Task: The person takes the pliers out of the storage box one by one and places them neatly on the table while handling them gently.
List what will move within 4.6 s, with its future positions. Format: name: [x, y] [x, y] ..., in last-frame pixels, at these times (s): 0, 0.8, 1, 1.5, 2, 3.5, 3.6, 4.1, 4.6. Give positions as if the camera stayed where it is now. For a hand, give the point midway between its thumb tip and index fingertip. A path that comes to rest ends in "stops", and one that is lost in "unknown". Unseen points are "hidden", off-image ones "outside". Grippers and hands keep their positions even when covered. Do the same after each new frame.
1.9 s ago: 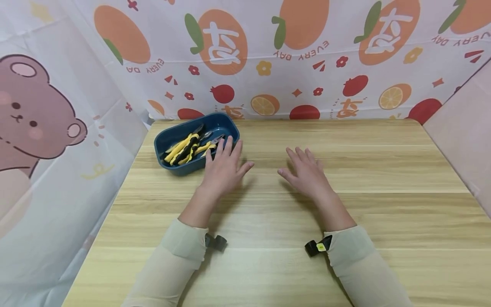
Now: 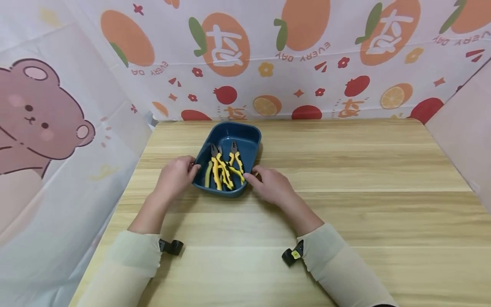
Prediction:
yellow and black combination pliers: [219, 168] [219, 168] [219, 168] [219, 168] [209, 173] [223, 139] [233, 136] [271, 153] [273, 166]
left hand: [183, 164] [190, 168] [193, 161] stops
right hand: [234, 175] [247, 177] [247, 176] [247, 172] [215, 161] [221, 136] [228, 132] [261, 143] [262, 159]

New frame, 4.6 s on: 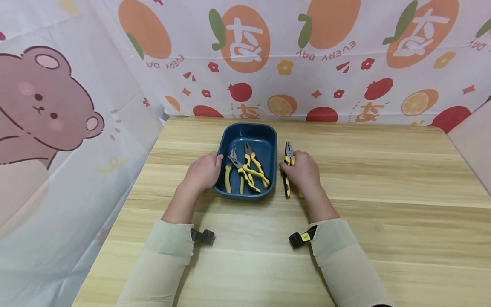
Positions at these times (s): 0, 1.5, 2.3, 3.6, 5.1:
yellow and black needle-nose pliers: [245, 170] [245, 170] [245, 170] [242, 170] [299, 141]
right hand: [275, 160] [272, 163] [274, 156] [226, 173] [282, 134]

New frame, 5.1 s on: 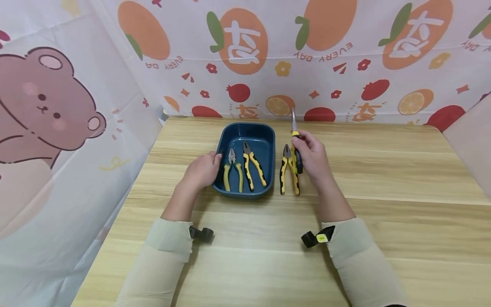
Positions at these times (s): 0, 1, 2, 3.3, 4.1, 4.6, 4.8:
yellow and black needle-nose pliers: [296, 142] [311, 165] [309, 170] stops
right hand: [280, 135] [295, 163] [293, 170] stops

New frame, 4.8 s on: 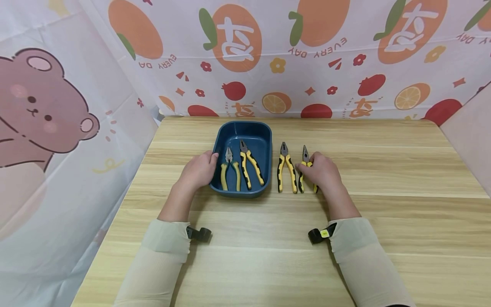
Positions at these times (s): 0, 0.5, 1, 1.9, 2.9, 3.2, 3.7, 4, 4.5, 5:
yellow and black combination pliers: [249, 162] [249, 162] [249, 162] [246, 163] [246, 164] [243, 158] [241, 153] [244, 148] [280, 143] [324, 155]
right hand: [291, 166] [292, 165] [281, 148] [230, 156] [229, 154] [226, 149] [222, 137] [225, 132] [260, 128] [306, 140]

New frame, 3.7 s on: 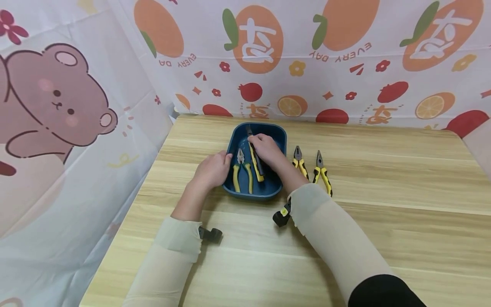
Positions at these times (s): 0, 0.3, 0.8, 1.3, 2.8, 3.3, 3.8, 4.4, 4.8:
yellow and black combination pliers: [255, 155] [258, 150] [295, 147] [340, 162] [345, 174] stops
right hand: [236, 138] [240, 133] [276, 131] [322, 146] [328, 166] stops

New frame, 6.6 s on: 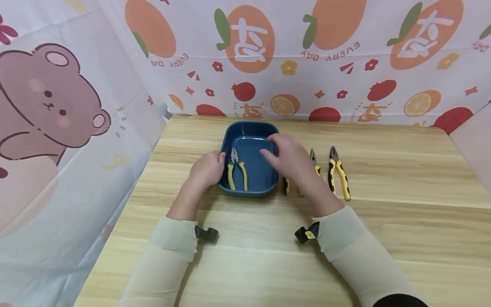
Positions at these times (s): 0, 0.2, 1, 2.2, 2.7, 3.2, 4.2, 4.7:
small pliers with yellow and green handles: [236, 168] [236, 168] [239, 167] [247, 150] [314, 147] [361, 162] [361, 173] [361, 172]
right hand: [251, 146] [227, 155] [221, 170] [229, 143] [294, 136] [342, 151] [345, 168] [344, 166]

